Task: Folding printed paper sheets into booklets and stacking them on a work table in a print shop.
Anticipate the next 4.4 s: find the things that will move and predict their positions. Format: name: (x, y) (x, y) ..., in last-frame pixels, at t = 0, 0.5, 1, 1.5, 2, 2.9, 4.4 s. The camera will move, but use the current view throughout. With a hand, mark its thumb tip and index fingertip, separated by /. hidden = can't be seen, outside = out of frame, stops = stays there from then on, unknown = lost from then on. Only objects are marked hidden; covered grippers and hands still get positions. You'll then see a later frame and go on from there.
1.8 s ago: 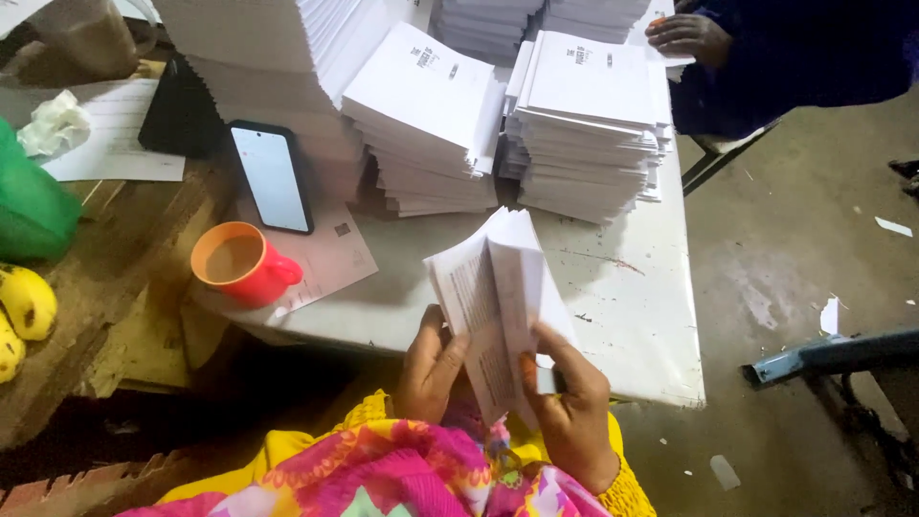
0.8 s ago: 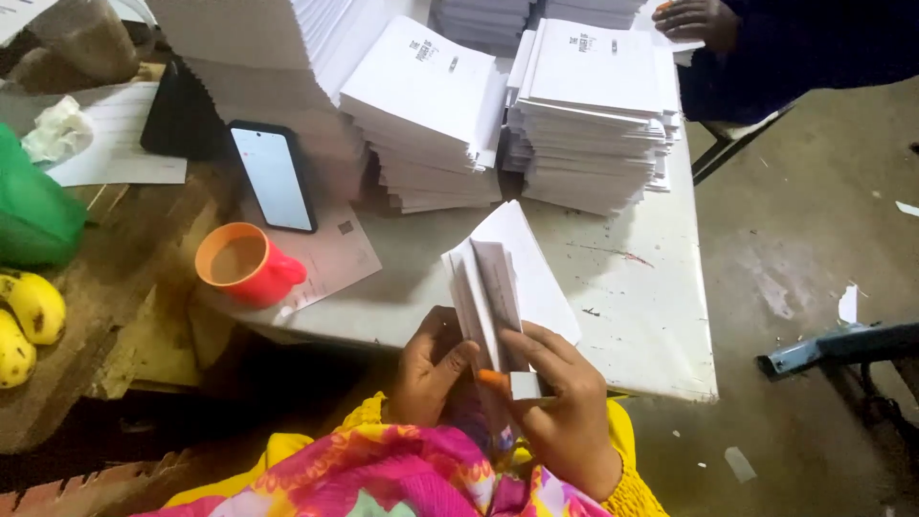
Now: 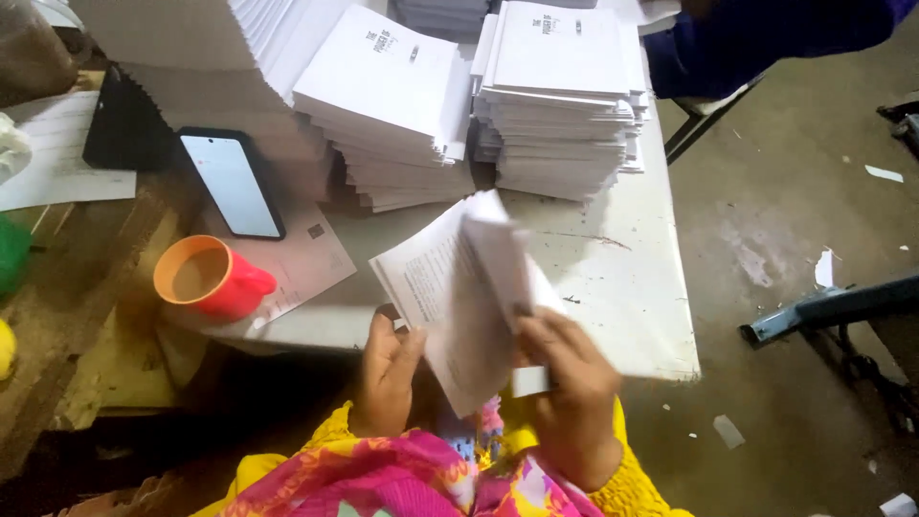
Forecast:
white folded booklet with title cover: (467, 294) (467, 311) (463, 302) (477, 316) (475, 301) outside (370, 78)
small flat folding tool: (530, 381) (540, 363) (618, 369) (490, 378) (566, 310) (516, 46) (656, 52)
left hand: (420, 334)/(423, 306) (430, 336)/(435, 312) (408, 335)/(405, 321) (424, 328)/(433, 311) (397, 302)/(412, 280) (323, 217)/(244, 155) (495, 153)/(530, 101)
right hand: (538, 367)/(522, 321) (521, 345)/(516, 310) (609, 330)/(624, 297) (489, 374)/(462, 324) (519, 310)/(541, 266) (450, 83)/(474, 91) (627, 55)/(618, 85)

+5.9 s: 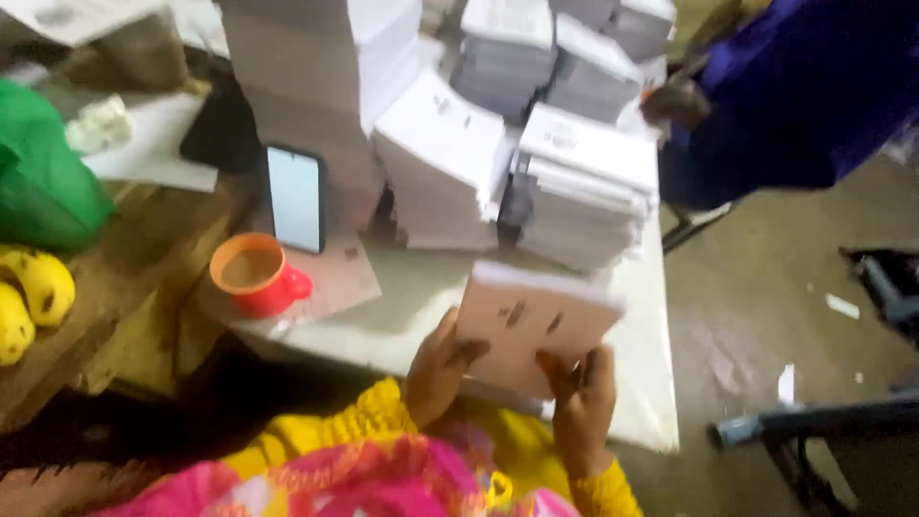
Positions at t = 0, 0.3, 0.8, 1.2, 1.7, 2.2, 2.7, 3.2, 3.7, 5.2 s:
folded sheets with title cover: (534, 327) (529, 319) (508, 319) (513, 326) (503, 334) (532, 356) (537, 353) (545, 365) (538, 334) (528, 363)
folded sheets with umbrella illustration: hidden hidden hidden hidden (453, 337) (426, 322) (417, 322) stops
small flat folding tool: (582, 371) (589, 372) (527, 333) (515, 341) (522, 348) (589, 368) (620, 424) (635, 408) hidden (591, 363)
left hand: (488, 335)/(489, 318) (486, 343)/(478, 323) (487, 356)/(493, 334) (476, 345)/(493, 340) (459, 353)/(454, 324) (387, 324)/(407, 306) (522, 433)/(514, 407) (496, 390)/(488, 372) (519, 378)/(531, 318) (512, 406)/(530, 366)
right hand: (548, 355)/(572, 355) (553, 352)/(568, 338) (496, 352)/(502, 347) (474, 373)/(507, 359) (491, 368)/(526, 354) (541, 386)/(584, 388) (600, 422)/(600, 421) (578, 404)/(589, 385) (561, 358)/(529, 348) (550, 364)/(539, 359)

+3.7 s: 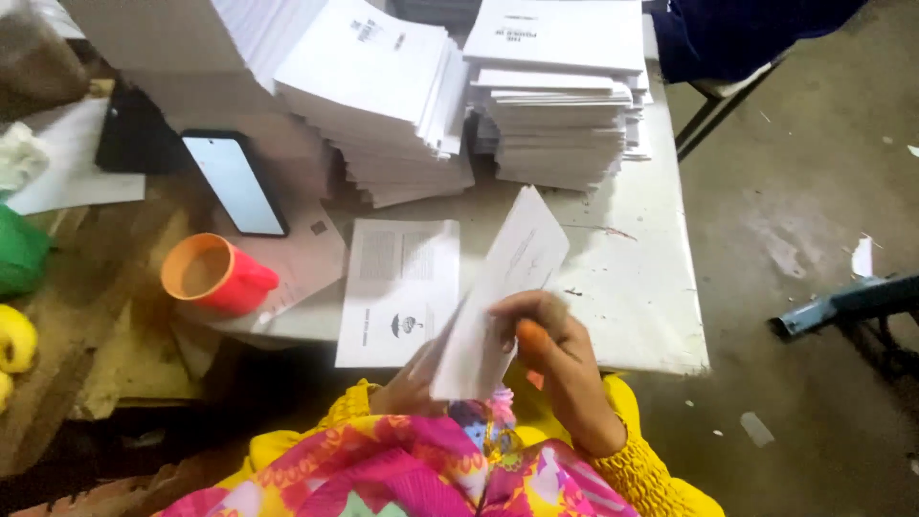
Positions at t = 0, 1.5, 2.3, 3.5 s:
folded sheets with title cover: (500, 292) (503, 321) (558, 294) (588, 278)
small flat folding tool: hidden (576, 309) (654, 313) (644, 303)
left hand: (482, 346)/(491, 274) (487, 373)/(508, 324) (548, 351)/(559, 289) (528, 342)/(553, 320)
right hand: (525, 316)/(499, 306) (530, 318)/(517, 314) (603, 323)/(634, 277) (604, 345)/(631, 299)

